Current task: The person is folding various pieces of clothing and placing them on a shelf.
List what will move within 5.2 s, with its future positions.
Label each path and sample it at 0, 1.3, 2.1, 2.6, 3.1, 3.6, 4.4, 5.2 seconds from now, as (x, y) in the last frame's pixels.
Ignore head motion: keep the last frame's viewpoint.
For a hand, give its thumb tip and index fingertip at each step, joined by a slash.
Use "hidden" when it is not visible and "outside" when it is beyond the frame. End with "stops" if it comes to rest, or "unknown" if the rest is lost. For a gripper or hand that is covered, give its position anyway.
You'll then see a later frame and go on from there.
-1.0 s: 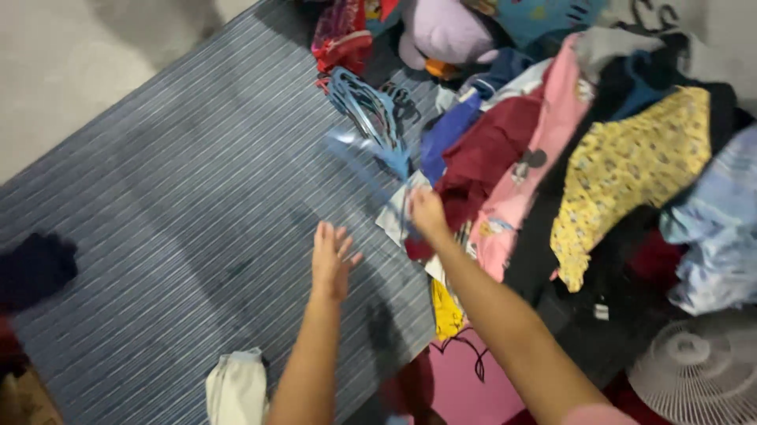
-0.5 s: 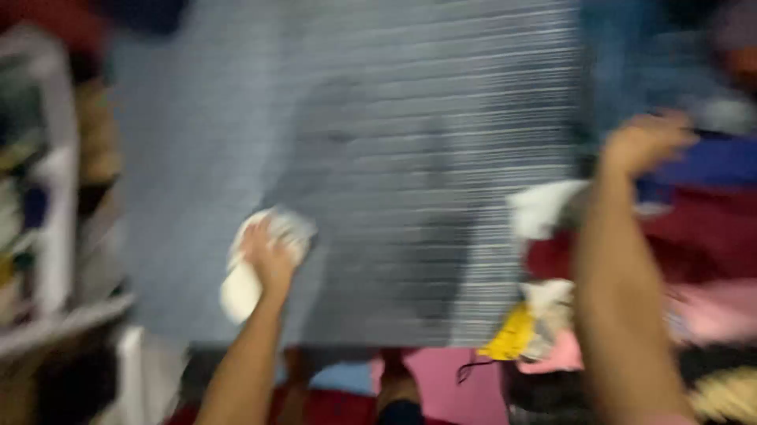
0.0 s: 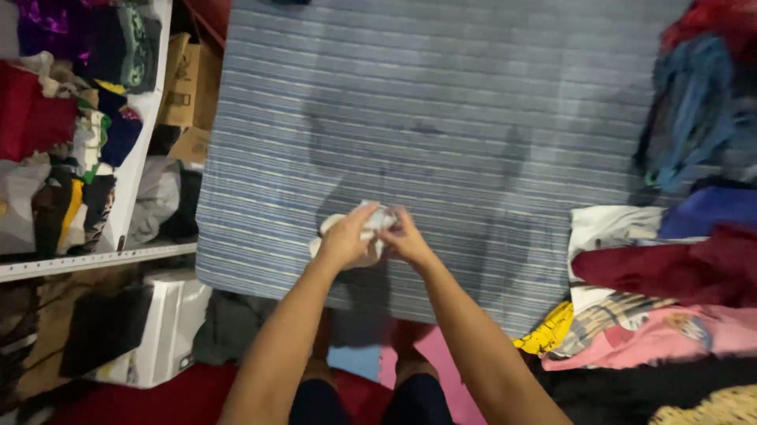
cream shorts with light blue trim: (355, 236) (291, 320) (383, 183) (395, 168) (416, 161) (420, 178) (193, 167) outside
left hand: (368, 238)/(372, 203) (223, 233)/(235, 203) (310, 205)/(293, 197) (366, 144)/(358, 119) (410, 196)/(424, 180) (391, 217)/(393, 186) (193, 196)/(174, 192) outside
right hand: (380, 234)/(391, 210) (358, 302)/(368, 282) (382, 254)/(380, 239) (381, 232)/(384, 228) (414, 212)/(431, 224) (441, 200)/(432, 199) (221, 155)/(219, 149) outside

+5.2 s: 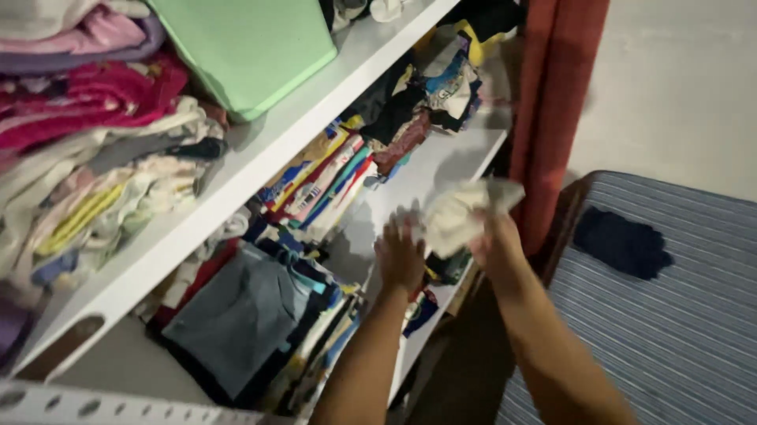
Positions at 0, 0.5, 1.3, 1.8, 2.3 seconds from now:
left hand: (421, 238)/(402, 213) (439, 237)/(418, 217) (440, 245)/(423, 225) outside outside
right hand: (482, 204)/(470, 196) (326, 54)/(327, 47) (538, 401)/(546, 368) outside outside

